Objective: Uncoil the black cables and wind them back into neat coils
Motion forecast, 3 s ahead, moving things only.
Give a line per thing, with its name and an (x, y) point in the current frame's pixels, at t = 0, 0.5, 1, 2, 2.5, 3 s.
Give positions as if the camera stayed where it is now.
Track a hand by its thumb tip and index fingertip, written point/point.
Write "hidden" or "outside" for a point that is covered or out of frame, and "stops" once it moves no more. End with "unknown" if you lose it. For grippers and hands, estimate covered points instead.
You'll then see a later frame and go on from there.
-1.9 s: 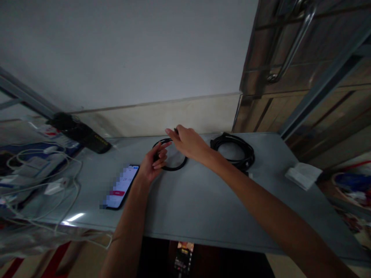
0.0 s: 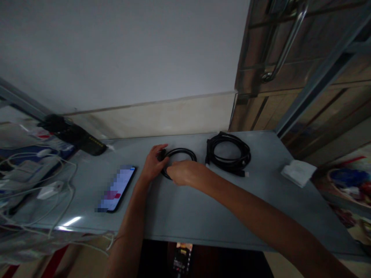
black HDMI cable: hidden hidden (229, 151) (229, 111) (156, 129) (152, 144)
left hand: (170, 158)/(169, 146) (167, 158)/(169, 153) (164, 150)/(162, 152) (161, 148)/(161, 148) (144, 158)/(168, 149) (143, 141)/(148, 141)

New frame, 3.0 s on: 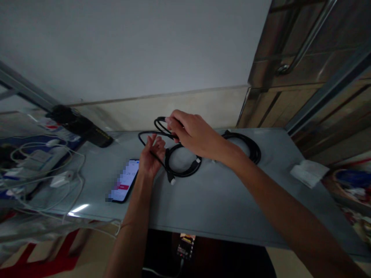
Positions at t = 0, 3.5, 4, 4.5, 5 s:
black HDMI cable: (163, 139) (146, 179) (146, 179) (141, 175) (177, 117)
right hand: (166, 121)/(170, 132) (147, 203)/(147, 181) (161, 186)/(160, 187) (137, 200)/(146, 192) (173, 77)/(180, 113)

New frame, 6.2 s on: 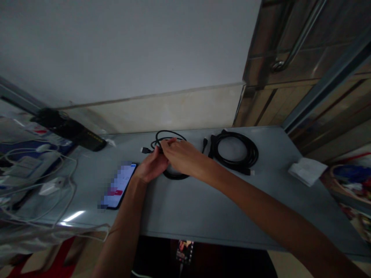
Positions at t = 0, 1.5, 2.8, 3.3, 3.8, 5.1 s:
black HDMI cable: (169, 145) (164, 149) (171, 159) (173, 164) stops
left hand: (159, 145)/(172, 143) (157, 146)/(158, 141) (168, 153)/(169, 147) (171, 153)/(171, 146) (169, 153)/(172, 147) (158, 143)/(156, 140)
right hand: (169, 152)/(165, 148) (165, 163)/(166, 160) (155, 167)/(169, 162) (168, 192)/(175, 174) (204, 159)/(205, 151) (215, 149)/(222, 148)

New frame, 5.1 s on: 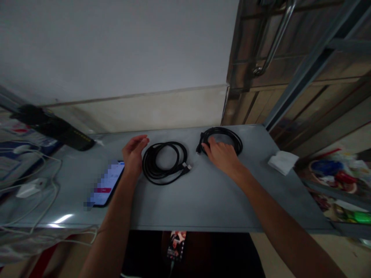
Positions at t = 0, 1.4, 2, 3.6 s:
black HDMI cable: (221, 143) (220, 140) (267, 36) hidden
left hand: (148, 140)/(146, 137) (145, 139)/(144, 138) (147, 116)/(135, 103) unknown
right hand: (203, 146)/(210, 144) (209, 137)/(211, 136) unknown

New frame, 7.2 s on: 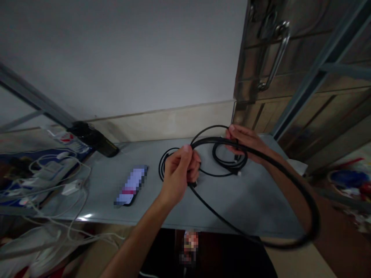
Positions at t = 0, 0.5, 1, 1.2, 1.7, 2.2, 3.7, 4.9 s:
black HDMI cable: (243, 166) (219, 147) (216, 144) (219, 143) (220, 144) (217, 147) stops
left hand: (189, 147)/(197, 165) (190, 137)/(196, 143) (196, 137)/(197, 141) (202, 139)/(202, 144) (208, 142)/(213, 145) (206, 146)/(205, 142) (214, 148)/(210, 139) (231, 163)/(231, 155)
right hand: (229, 128)/(229, 138) (224, 143)/(223, 151) (243, 135)/(227, 142) (233, 135)/(230, 146) (235, 134)/(238, 147) (232, 134)/(236, 145) (230, 138)/(229, 143) (228, 139)/(224, 148)

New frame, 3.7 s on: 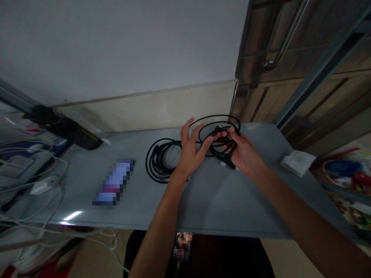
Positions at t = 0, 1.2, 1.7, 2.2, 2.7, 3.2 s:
black HDMI cable: (216, 135) (215, 138) (219, 140) (227, 136) (221, 140) (216, 139)
left hand: (210, 139)/(205, 128) (229, 156)/(229, 147) (224, 154)/(225, 153) (228, 157)/(215, 133) (209, 135)/(211, 135) (199, 127)/(200, 137)
right hand: (230, 126)/(228, 132) (227, 127)/(221, 139) (237, 117)/(236, 129) (254, 116)/(257, 134) (247, 122)/(249, 140) (243, 116)/(237, 139)

